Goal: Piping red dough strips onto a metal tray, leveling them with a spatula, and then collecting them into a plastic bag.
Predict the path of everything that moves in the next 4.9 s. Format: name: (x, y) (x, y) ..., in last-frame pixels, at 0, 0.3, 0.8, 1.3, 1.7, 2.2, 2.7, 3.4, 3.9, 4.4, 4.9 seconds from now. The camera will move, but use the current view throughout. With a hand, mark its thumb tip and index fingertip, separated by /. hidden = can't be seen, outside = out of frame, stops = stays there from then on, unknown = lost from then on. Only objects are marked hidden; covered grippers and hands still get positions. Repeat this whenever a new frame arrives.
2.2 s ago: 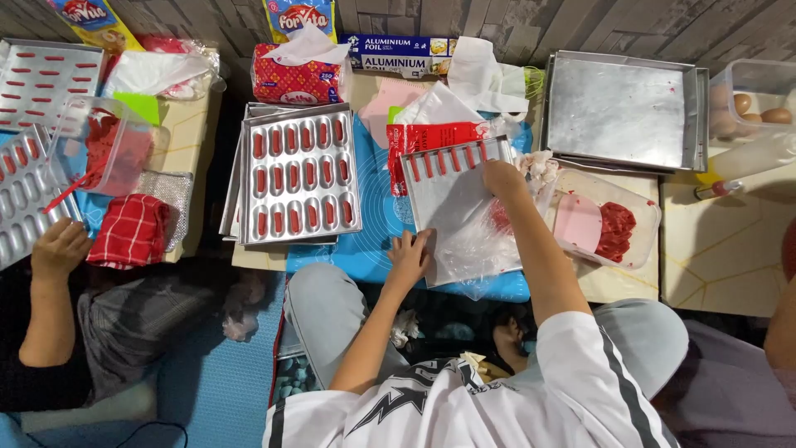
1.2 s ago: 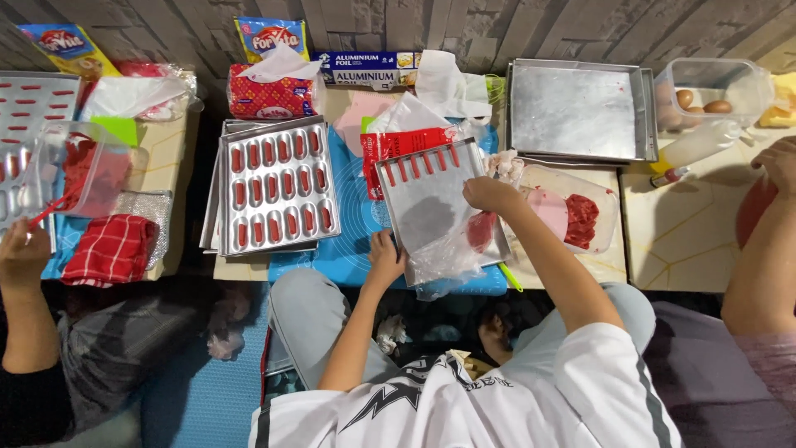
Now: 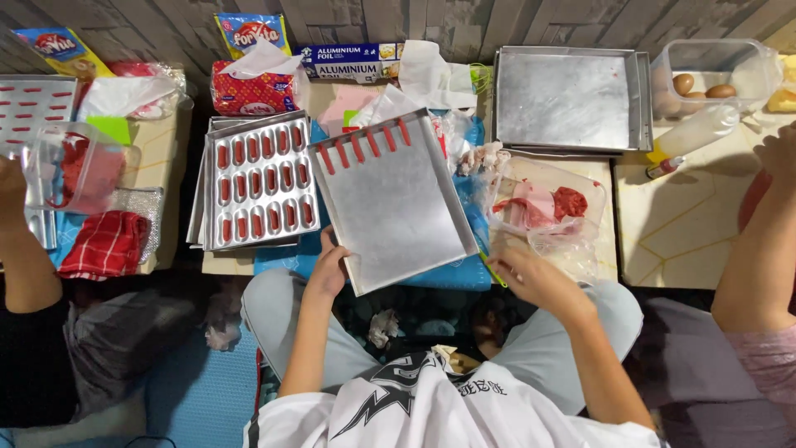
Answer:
flat metal tray with red dough strips: (394, 202) (379, 195) (382, 224) (401, 258) (411, 269) (411, 199) (422, 213) (436, 225) (427, 222) (428, 222) (433, 223)
green silicone spatula: (486, 263) (486, 263) (471, 255) (473, 238) (455, 250) (439, 218) (379, 200) (433, 161) (431, 164) (421, 167) (444, 165)
left hand: (348, 253)/(339, 226) (343, 250)/(331, 226) (358, 270)/(334, 248) (357, 311)/(339, 274) (341, 281)/(353, 271) (345, 185)/(363, 186) (356, 194)/(380, 190) (370, 205)/(386, 199) (370, 206)/(390, 202) (373, 204)/(392, 198) (355, 197)/(378, 198)
right hand: (490, 268)/(494, 260) (485, 288)/(485, 263) (491, 276)/(486, 256) (495, 250)/(484, 240) (478, 260)/(479, 250) (518, 236)/(494, 213) (496, 272)/(477, 252) (500, 223)/(497, 207) (502, 225)/(494, 209) (489, 233)/(483, 213) (507, 226)/(503, 213)

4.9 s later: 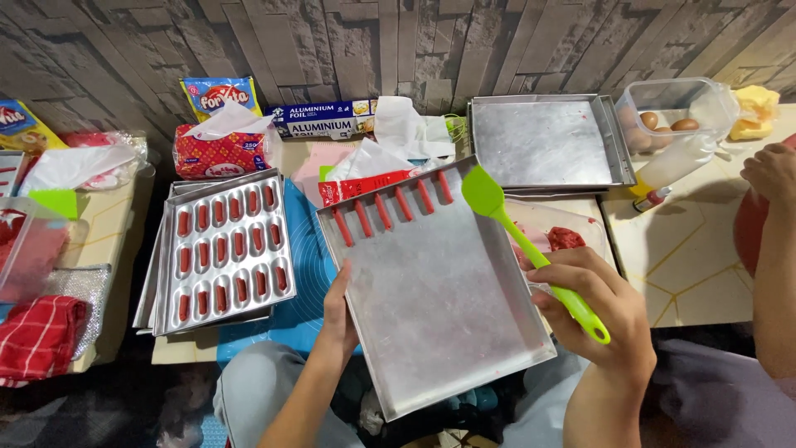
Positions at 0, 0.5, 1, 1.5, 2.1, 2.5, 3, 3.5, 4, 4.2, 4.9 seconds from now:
green silicone spatula: (532, 253) (469, 246) (492, 229) (503, 227) (475, 234) (492, 229) (495, 236) (511, 234) (509, 218) (506, 218) (516, 223)
right hand: (533, 293)/(526, 278) (476, 272)/(468, 267) (502, 257)/(493, 251) (514, 249)/(507, 246) (485, 264)/(478, 257) (497, 258)/(489, 249) (505, 260)/(498, 255) (521, 253)/(513, 250) (514, 240)/(511, 236) (510, 240)/(506, 237) (518, 240)/(520, 242)

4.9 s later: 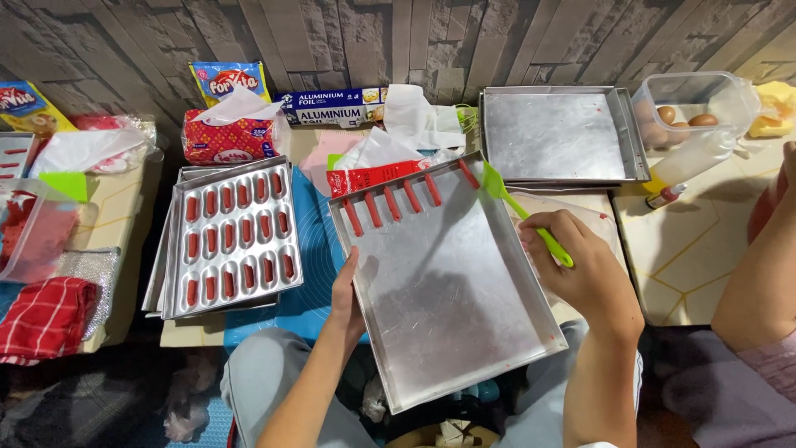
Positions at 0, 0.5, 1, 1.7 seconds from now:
flat metal tray with red dough strips: (443, 280) (442, 280) (444, 283) (404, 265)
green silicone spatula: (525, 215) (520, 216) (515, 207) (540, 208)
left hand: (354, 243)/(377, 247) (350, 248)/(372, 249) (355, 250)/(373, 249) (325, 247)/(338, 240)
right hand: (527, 232)/(529, 234) (523, 235)/(520, 235) (519, 226)/(523, 232) (547, 225)/(547, 218)

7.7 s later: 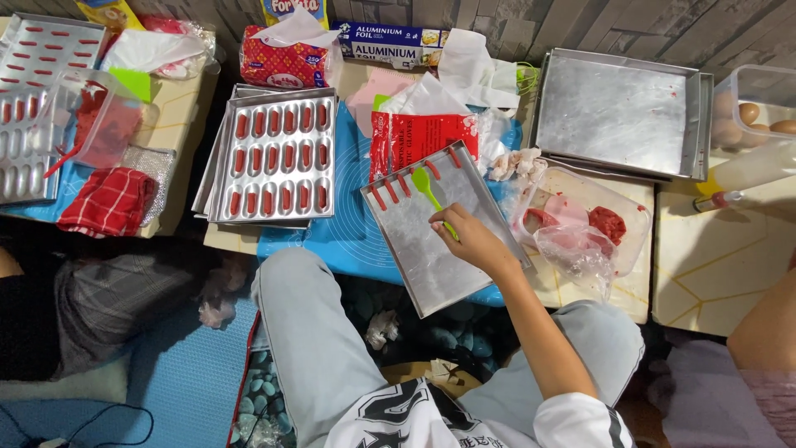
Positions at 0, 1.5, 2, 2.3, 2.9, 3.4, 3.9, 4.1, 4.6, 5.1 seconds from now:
green silicone spatula: (437, 205) (451, 199) (453, 202) (456, 204) (434, 197) (421, 193) stops
right hand: (435, 226)/(434, 220) (455, 222)/(453, 216) (454, 225)/(451, 220) (463, 225)/(457, 220) (441, 229)/(440, 225) (425, 225)/(426, 218) (426, 224)/(426, 216) (427, 221)/(428, 215) (433, 227)/(430, 217) (433, 232)/(433, 222)

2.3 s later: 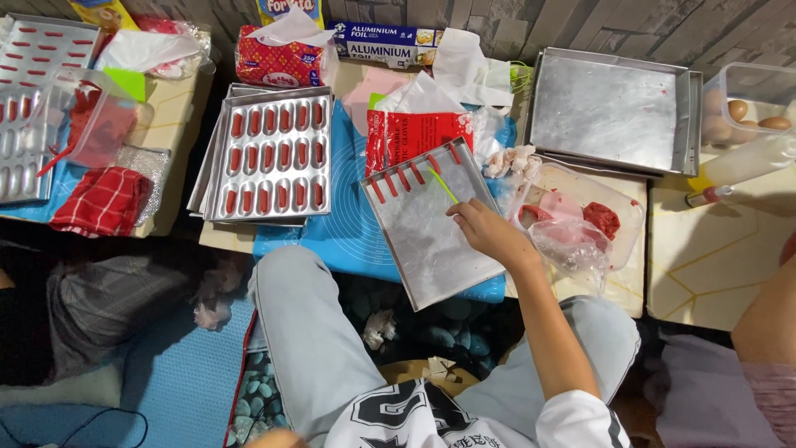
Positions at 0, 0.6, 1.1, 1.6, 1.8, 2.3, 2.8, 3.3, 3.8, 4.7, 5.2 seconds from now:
green silicone spatula: (451, 197) (431, 189) (417, 185) (416, 180) (417, 178) (420, 177) (420, 182) (419, 187) (419, 199) (433, 198) (419, 186)
left hand: outside (379, 180)/(381, 170) (373, 185)/(375, 166) (369, 189)/(368, 181) (371, 191)/(368, 183) (374, 201)/(367, 188) stops
right hand: (459, 217)/(453, 213) (437, 221)/(436, 217) (421, 217)/(423, 210) (422, 216)/(422, 208) (423, 214)/(424, 207) (429, 219)/(426, 210) (429, 224)/(429, 214) (430, 232)/(431, 220) (429, 230)/(435, 218) (448, 222)/(455, 214) (436, 223)/(428, 196)

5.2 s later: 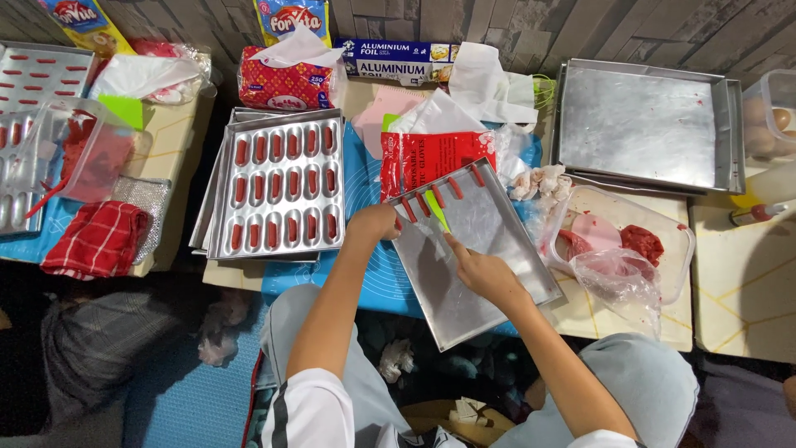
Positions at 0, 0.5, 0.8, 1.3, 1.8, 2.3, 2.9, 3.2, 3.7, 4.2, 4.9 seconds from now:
green silicone spatula: (444, 224) (446, 222) (445, 223) (451, 224) (429, 235) (430, 230) (430, 228) (431, 229) (431, 228) (413, 243) (417, 236)
right hand: (465, 265)/(454, 236) (467, 261)/(456, 229) (466, 261)/(456, 231) (467, 259)/(461, 231) (446, 277)/(440, 247) (447, 270)/(442, 240) (448, 269)/(441, 239) (448, 269)/(442, 239) (445, 268)/(442, 240) (432, 288)/(426, 255) (437, 282)/(427, 243)

